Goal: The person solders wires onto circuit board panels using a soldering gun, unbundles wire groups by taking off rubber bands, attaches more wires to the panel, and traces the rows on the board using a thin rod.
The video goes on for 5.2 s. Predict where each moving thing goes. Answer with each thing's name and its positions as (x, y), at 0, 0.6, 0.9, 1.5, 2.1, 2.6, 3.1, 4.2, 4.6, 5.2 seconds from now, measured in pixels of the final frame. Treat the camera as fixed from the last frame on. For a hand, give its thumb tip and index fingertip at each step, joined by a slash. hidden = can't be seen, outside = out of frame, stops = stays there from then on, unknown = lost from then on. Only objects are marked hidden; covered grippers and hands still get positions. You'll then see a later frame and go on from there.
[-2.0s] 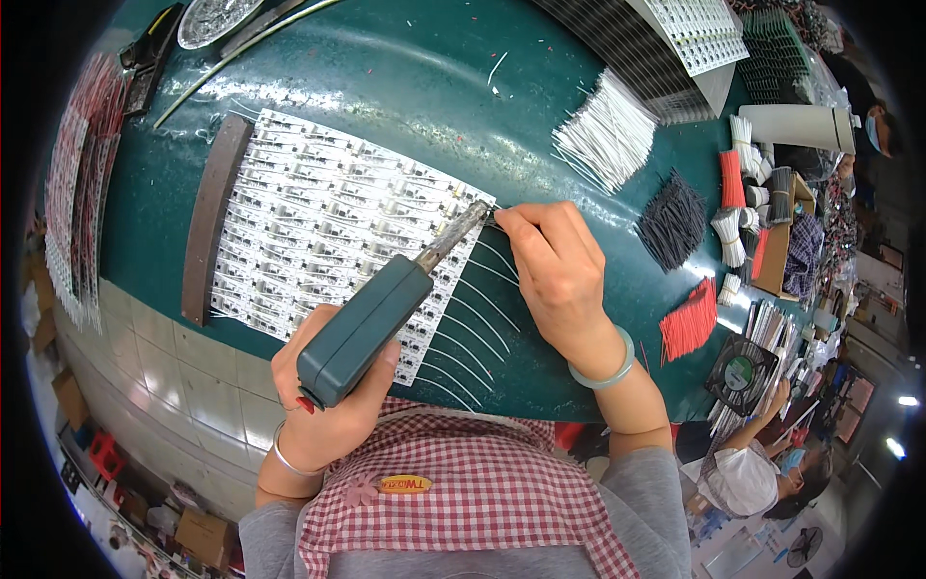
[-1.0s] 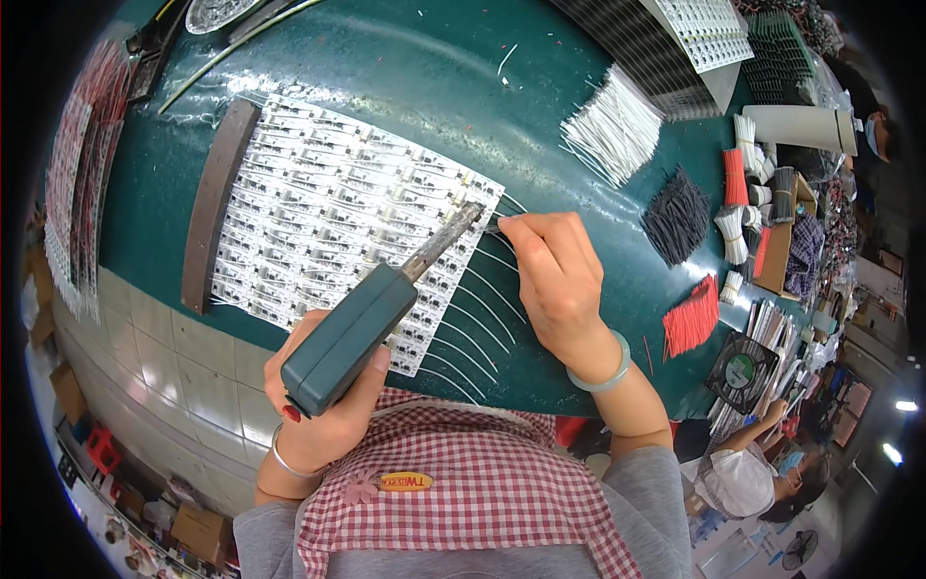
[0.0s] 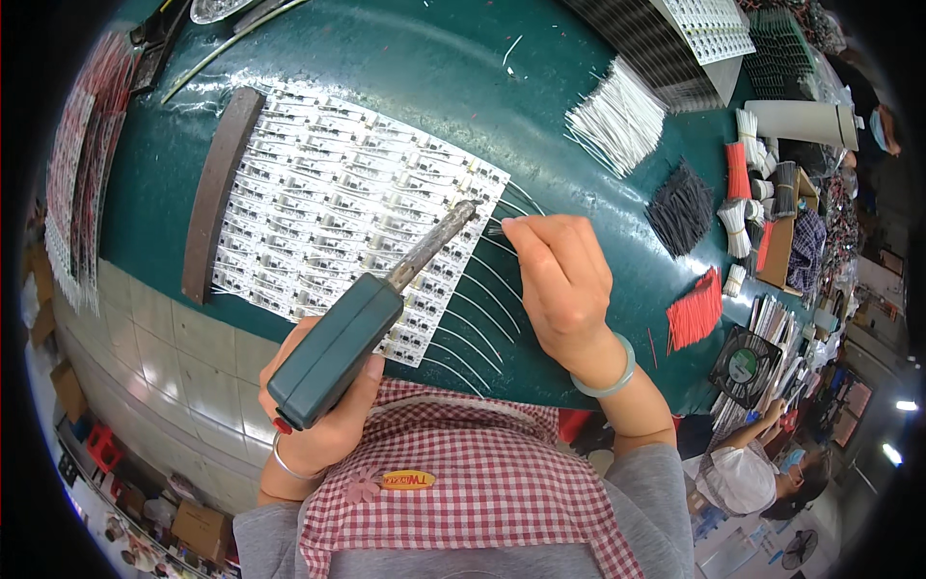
green soldering gun: (350, 334) (369, 333) (368, 334) (352, 350) (367, 352) (354, 356) (350, 368) (342, 379) (351, 383) (341, 388)
small bunch of black wires: (496, 229) (490, 227) (491, 228) (484, 245) (482, 245) (482, 246) (474, 261) (470, 280) stops
left hand: (370, 361)/(358, 330) (377, 358)/(367, 340) (379, 358)/(370, 340) (367, 375)/(355, 353) (374, 371)/(364, 359) (371, 381)/(360, 361) (363, 390)/(356, 371) (361, 401)/(351, 380) (362, 400)/(352, 383) (360, 407)/(347, 387)
right hand: (521, 250)/(517, 222) (511, 253)/(507, 226) (510, 252)/(507, 225) (505, 272)/(502, 243) (502, 273)/(499, 244) (503, 272)/(498, 244) (501, 286)/(488, 263) (493, 301)/(486, 279) (488, 306)/(478, 282) (488, 305)/(478, 281)

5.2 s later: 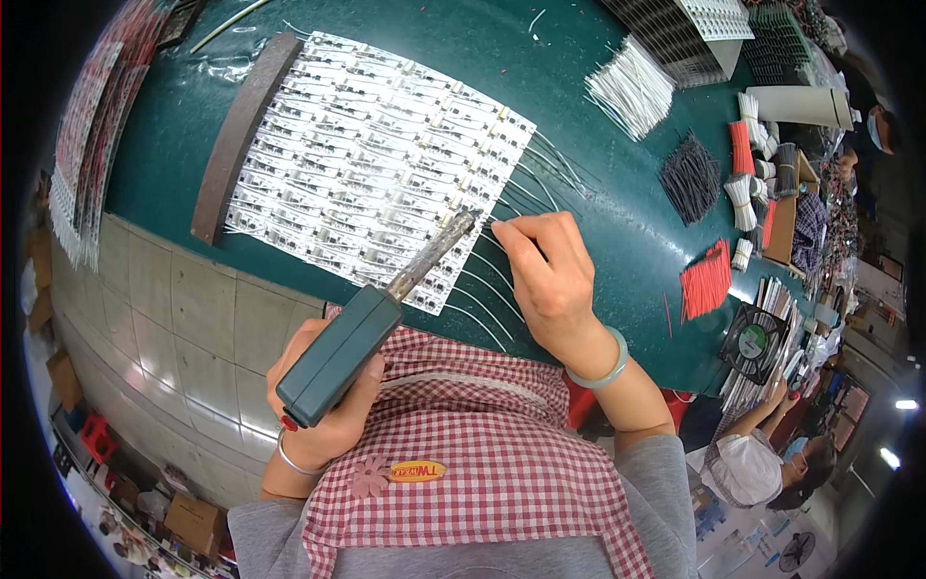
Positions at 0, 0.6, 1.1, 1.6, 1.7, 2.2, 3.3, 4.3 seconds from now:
green soldering gun: (354, 340) (365, 344) (354, 357) (356, 363) (358, 361) (351, 365) (352, 376) (352, 386)
small bunch of black wires: (491, 226) (482, 242) (482, 241) (475, 258) (474, 258) (473, 258) (465, 271) (457, 286)
left hand: (374, 363)/(361, 339) (374, 365)/(364, 349) (371, 373)/(358, 352) (368, 378)/(359, 360) (369, 378)/(359, 364) (368, 381)/(356, 366) (367, 396)/(355, 383) (364, 405)/(352, 391)
right hand: (511, 255)/(504, 226) (507, 267)/(497, 243) (506, 264)/(495, 244) (500, 282)/(487, 262) (501, 282)/(487, 260) (498, 280)/(486, 261) (490, 293)/(479, 278) (482, 303)/(471, 293)

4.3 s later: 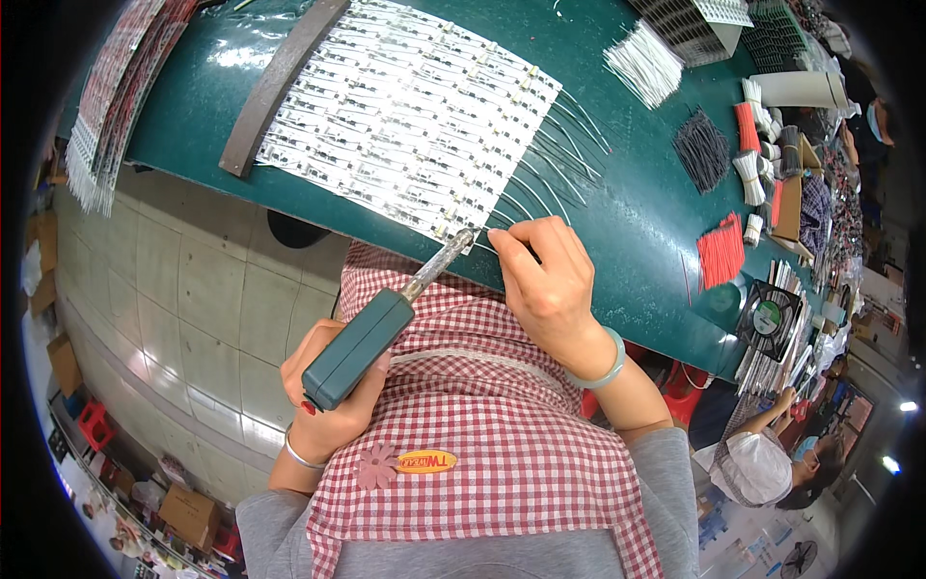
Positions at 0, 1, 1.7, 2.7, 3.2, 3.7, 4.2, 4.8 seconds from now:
green soldering gun: (370, 334) (338, 319) (331, 331) (364, 348) (342, 351) (316, 296) (304, 291) hidden
single black wire: hidden hidden (556, 147) (477, 243) (475, 245) hidden hidden hidden
left hand: (382, 356)/(370, 340) (363, 341)/(349, 318) (358, 352)/(340, 327) (376, 368)/(363, 350) (365, 376)/(350, 354) (338, 325)/(320, 295) (329, 322)/(309, 288) (93, 305)/(70, 272)
right hand: (510, 251)/(501, 236) (566, 136)/(571, 132) (563, 156)/(566, 148) (486, 253)/(493, 248) (485, 252)/(491, 247) (681, 277)/(700, 272) (703, 256)/(708, 259) (714, 260)/(718, 256)

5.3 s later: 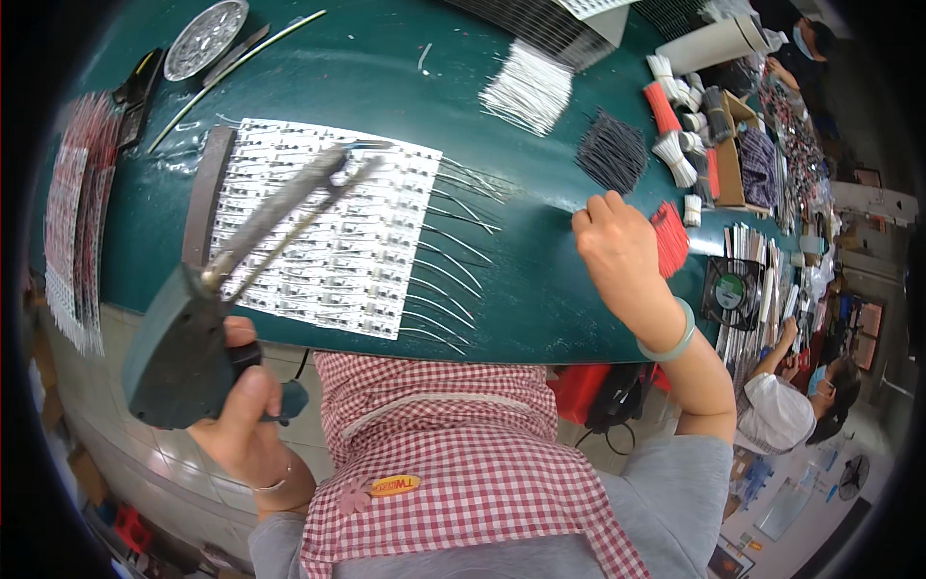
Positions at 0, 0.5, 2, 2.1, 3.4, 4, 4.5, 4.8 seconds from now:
green soldering gun: (195, 321) (300, 277) (328, 289) (330, 288) (329, 307) (344, 306) (325, 327) (336, 329)
small bunch of red wires: (570, 216) (444, 168) (438, 191) (436, 191) (435, 208) (433, 208) (434, 218) (429, 223)
left hand: (250, 376)/(210, 315) (327, 315)/(290, 271) (345, 311)/(331, 288) (346, 312)/(333, 289) (345, 331)/(333, 307) (353, 332)/(343, 317) (345, 349)/(330, 323) (349, 354)/(337, 332)
right hand: (591, 236)/(593, 232) (467, 184)/(455, 167) (462, 208)/(452, 182) (461, 210)/(450, 184) (465, 222)/(451, 198) (456, 221)/(443, 203) (459, 233)/(446, 210) (456, 242)/(441, 215)

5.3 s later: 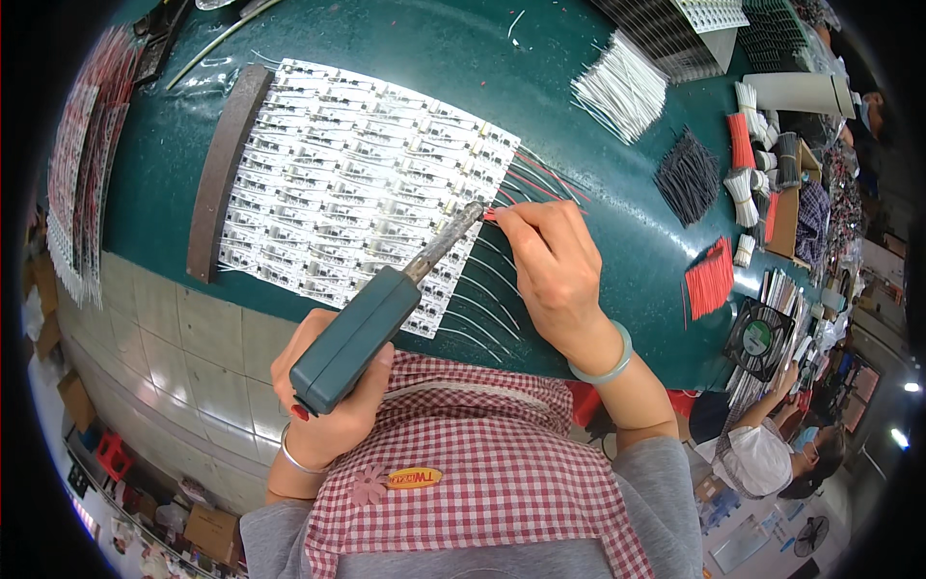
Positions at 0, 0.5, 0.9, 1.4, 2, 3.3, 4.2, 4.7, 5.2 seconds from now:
green soldering gun: (369, 323) (355, 338) (369, 336) (354, 348) (361, 354) (361, 367) (352, 383) (351, 384) (346, 393)
small bunch of red wires: (491, 216) (487, 231) (481, 233) (478, 241) (474, 250) (467, 266) (460, 282) (460, 280) (457, 298)
left hand: (381, 349)/(369, 330) (373, 361)/(362, 335) (377, 362)/(368, 345) (374, 368)/(363, 345) (373, 378)/(360, 358) (371, 390)/(359, 375) (365, 403)/(353, 387) (365, 404)/(352, 388) (362, 414)/(349, 398)
right hand: (511, 241)/(507, 212) (510, 252)/(505, 229) (507, 256)/(498, 233) unknown

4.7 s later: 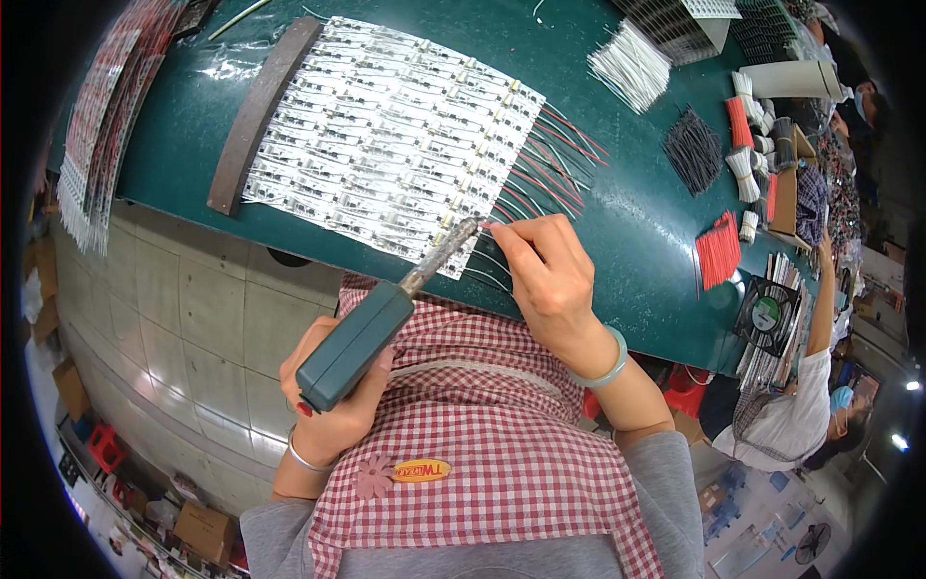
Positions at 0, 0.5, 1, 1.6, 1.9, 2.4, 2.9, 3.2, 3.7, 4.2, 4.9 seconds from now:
green soldering gun: (369, 331) (362, 344) (372, 344) (354, 358) (366, 359) (333, 363) (317, 331) (328, 348) (352, 369) (361, 366) (187, 120)
small bunch of red wires: (488, 226) (485, 242) (482, 241) (479, 260) (477, 257) (481, 256) hidden hidden hidden hidden hidden
single red wire: hidden hidden hidden hidden hidden hidden (693, 253) (616, 252) (467, 276) (468, 272) (492, 299)
left hand: (382, 355)/(370, 335) (377, 369)/(365, 348) (383, 366)/(371, 352) (372, 381)/(362, 361) (379, 381)/(366, 365) (360, 383)/(346, 365) (340, 358)/(321, 333) (357, 376)/(340, 356) (371, 393)/(356, 377) (372, 392)/(359, 375) (169, 118)/(187, 138)
right hand: (510, 253)/(502, 228) (507, 265)/(500, 243) (505, 266)/(496, 243) (501, 277)/(495, 259) (499, 277)/(493, 259) (501, 279)/(497, 261) (690, 260)/(696, 261) (617, 256)/(624, 257) (479, 282)/(484, 280) (478, 277)/(484, 278) (511, 238)/(517, 233)

